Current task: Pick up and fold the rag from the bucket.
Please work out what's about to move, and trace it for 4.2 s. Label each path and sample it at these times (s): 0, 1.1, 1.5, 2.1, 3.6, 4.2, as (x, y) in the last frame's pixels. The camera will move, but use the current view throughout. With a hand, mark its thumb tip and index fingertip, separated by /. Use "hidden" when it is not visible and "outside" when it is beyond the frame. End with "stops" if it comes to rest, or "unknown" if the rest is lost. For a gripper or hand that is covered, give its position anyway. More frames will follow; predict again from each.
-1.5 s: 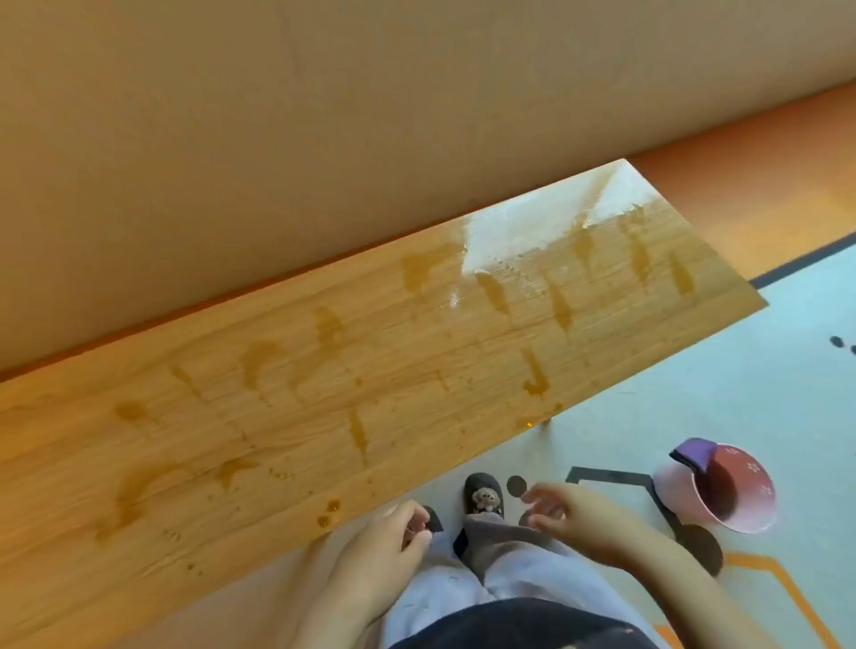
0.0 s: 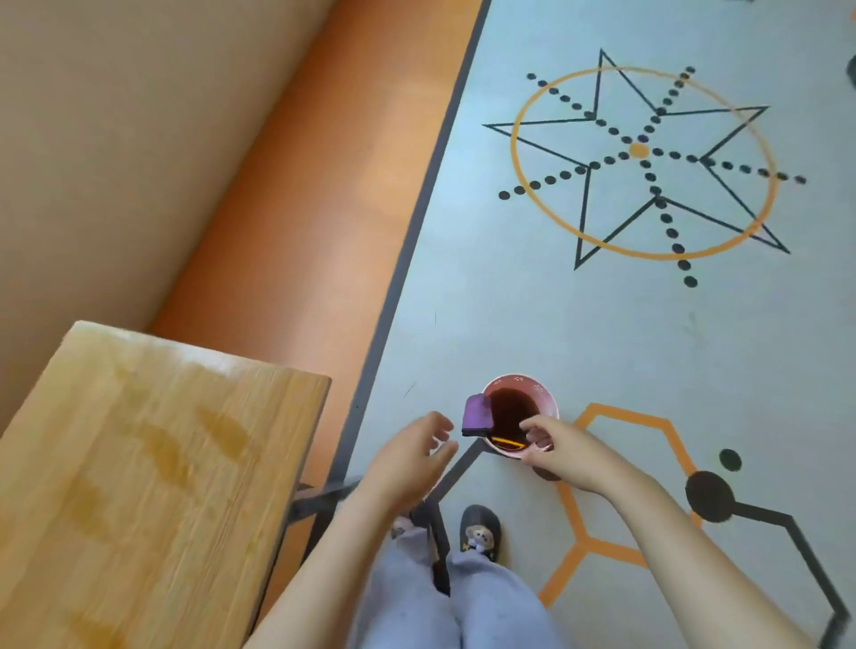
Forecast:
purple rag with black trim: (477, 415) (477, 416) (482, 415) (532, 409) (543, 417) (502, 462)
left hand: (453, 439)/(452, 427) (479, 414)/(470, 415) (472, 418)/(472, 414) (510, 404)/(500, 384) (526, 427)/(505, 441) (549, 489)/(508, 446)
right hand: (522, 460)/(519, 430) (481, 418)/(489, 411) (491, 412)/(491, 408) (563, 417)/(563, 404) (539, 410)/(577, 414) (557, 495)/(511, 438)

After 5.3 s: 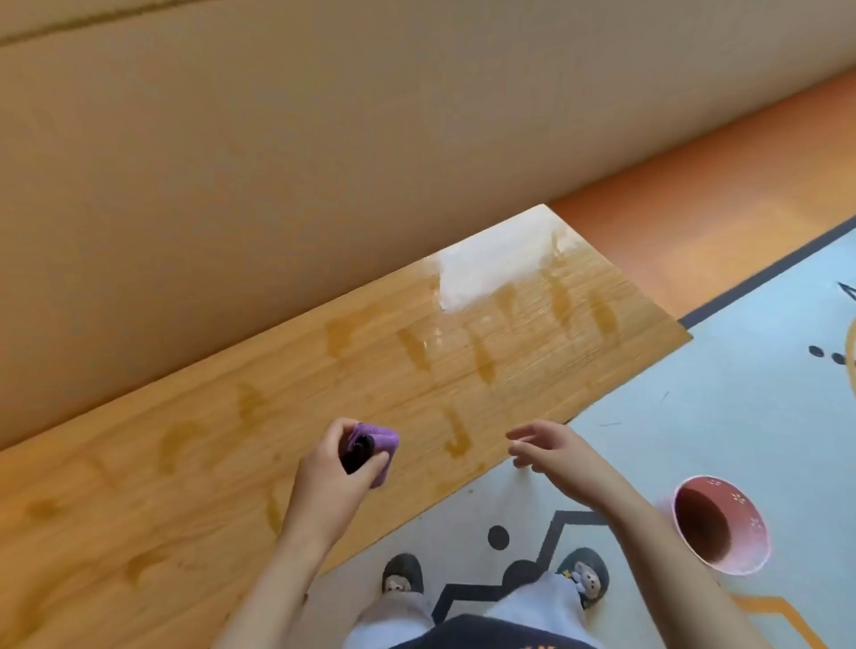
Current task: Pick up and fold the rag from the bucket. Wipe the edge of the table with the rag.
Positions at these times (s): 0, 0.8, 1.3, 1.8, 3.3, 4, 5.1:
purple rag with black trim: (370, 451) (174, 648) outside outside outside outside outside
left hand: (387, 454)/(377, 439) (191, 645)/(166, 636) outside outside outside outside outside
right hand: (511, 446)/(503, 441) (303, 507)/(294, 496) (105, 574)/(96, 558) outside outside outside outside

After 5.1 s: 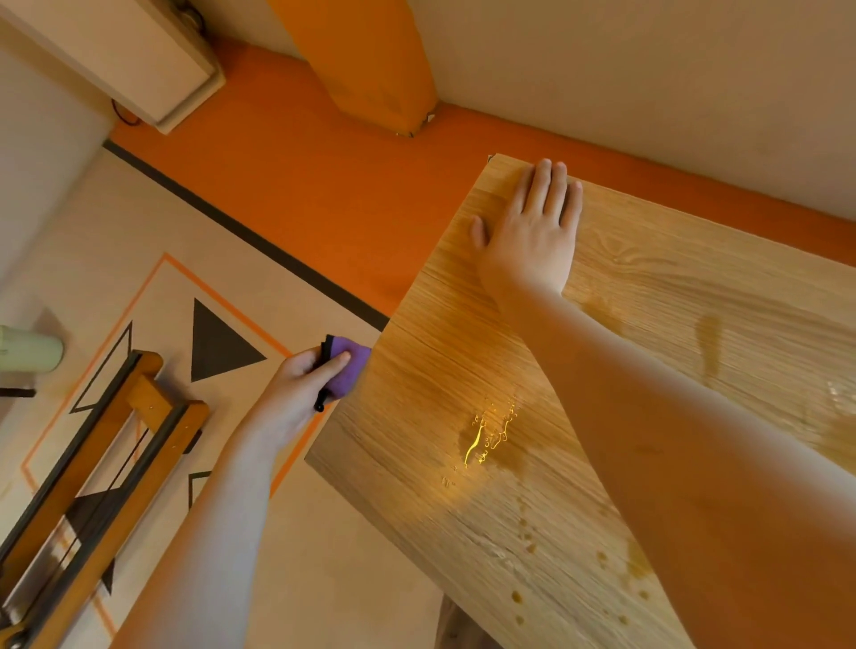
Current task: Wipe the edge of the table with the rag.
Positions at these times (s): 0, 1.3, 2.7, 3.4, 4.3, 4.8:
purple rag with black trim: (342, 368) (304, 430) (355, 538) (359, 539) outside outside
left hand: (346, 359)/(359, 353) (310, 418)/(321, 414) (354, 523)/(355, 514) (356, 528)/(359, 505) outside outside
right hand: (479, 213)/(536, 164) (473, 397)/(469, 341) (397, 512)/(382, 478) (394, 527)/(384, 484) outside outside/(552, 621)

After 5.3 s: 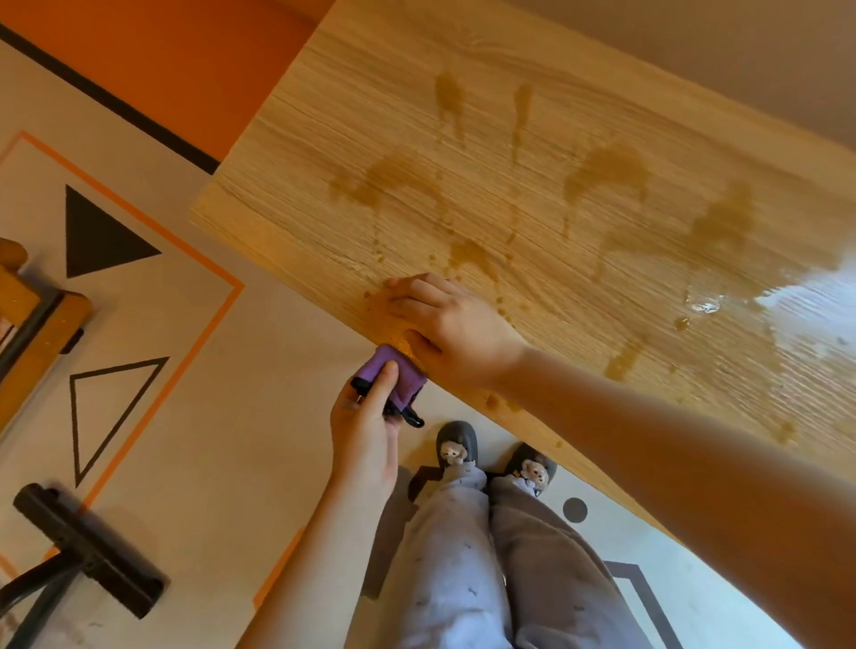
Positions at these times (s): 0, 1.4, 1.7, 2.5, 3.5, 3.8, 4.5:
purple rag with black trim: (392, 381) (654, 563) (666, 563) (695, 588) (754, 621) outside outside
left hand: (395, 368)/(395, 355) (668, 549)/(667, 547) (680, 557)/(656, 534) (690, 548)/(666, 572) (697, 516)/(700, 462) (693, 510)/(704, 461) (754, 515)/(708, 475)
right hand: (401, 329)/(391, 316) (663, 488)/(624, 460) (819, 591)/(799, 565) (693, 588)/(675, 570) (751, 604)/(769, 604) outside outside

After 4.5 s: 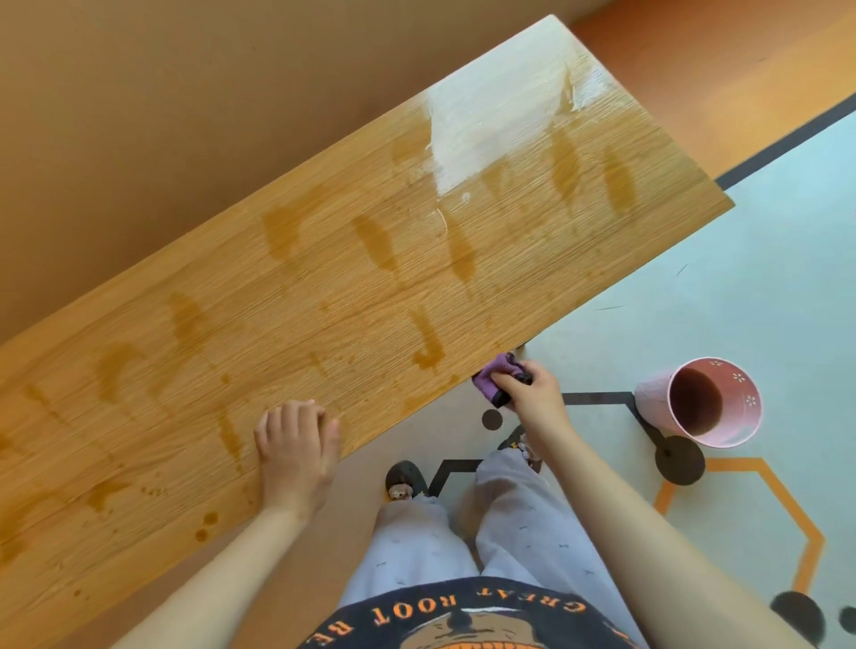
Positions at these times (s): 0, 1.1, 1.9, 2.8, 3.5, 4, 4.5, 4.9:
purple rag with black trim: (500, 379) (703, 244) (749, 215) (716, 155) (741, 185) (641, 66) (629, 74) (639, 80)
left hand: (326, 418)/(317, 418) (534, 292)/(515, 288) (533, 293)/(516, 287) (551, 193)/(528, 180) stops
right hand: (493, 373)/(493, 367) (693, 240)/(705, 234) (737, 209)/(748, 203) (705, 159)/(699, 153) (732, 192)/(721, 191) (631, 73)/(626, 65) (619, 78)/(611, 75) (629, 85)/(623, 80)

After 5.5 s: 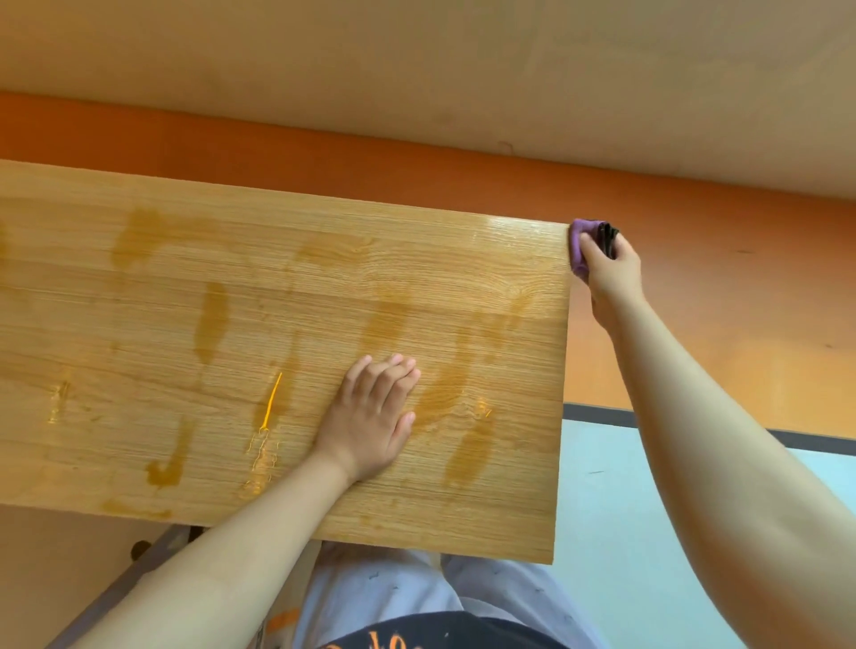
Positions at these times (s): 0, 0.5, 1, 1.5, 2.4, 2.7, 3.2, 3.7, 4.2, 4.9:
purple rag with black trim: (591, 245) (589, 237) (564, 228) (384, 257) (489, 151) (560, 206) (482, 193) (414, 190) (368, 182) (310, 175)
left hand: (410, 414)/(411, 371) (410, 415)/(412, 371) (405, 401)/(407, 363) (390, 291)/(412, 223) (491, 153)/(507, 139) (563, 212)/(570, 209) (487, 207)/(498, 210) (420, 201)/(434, 203) (371, 197)/(385, 201) (313, 192)/(325, 193)
right hand: (582, 240)/(578, 229) (582, 231)/(579, 221) (551, 221)/(548, 214) (364, 260)/(377, 240) (439, 222)/(450, 214) (446, 239)/(451, 220) (449, 218)/(457, 217) (439, 219)/(457, 216) stops

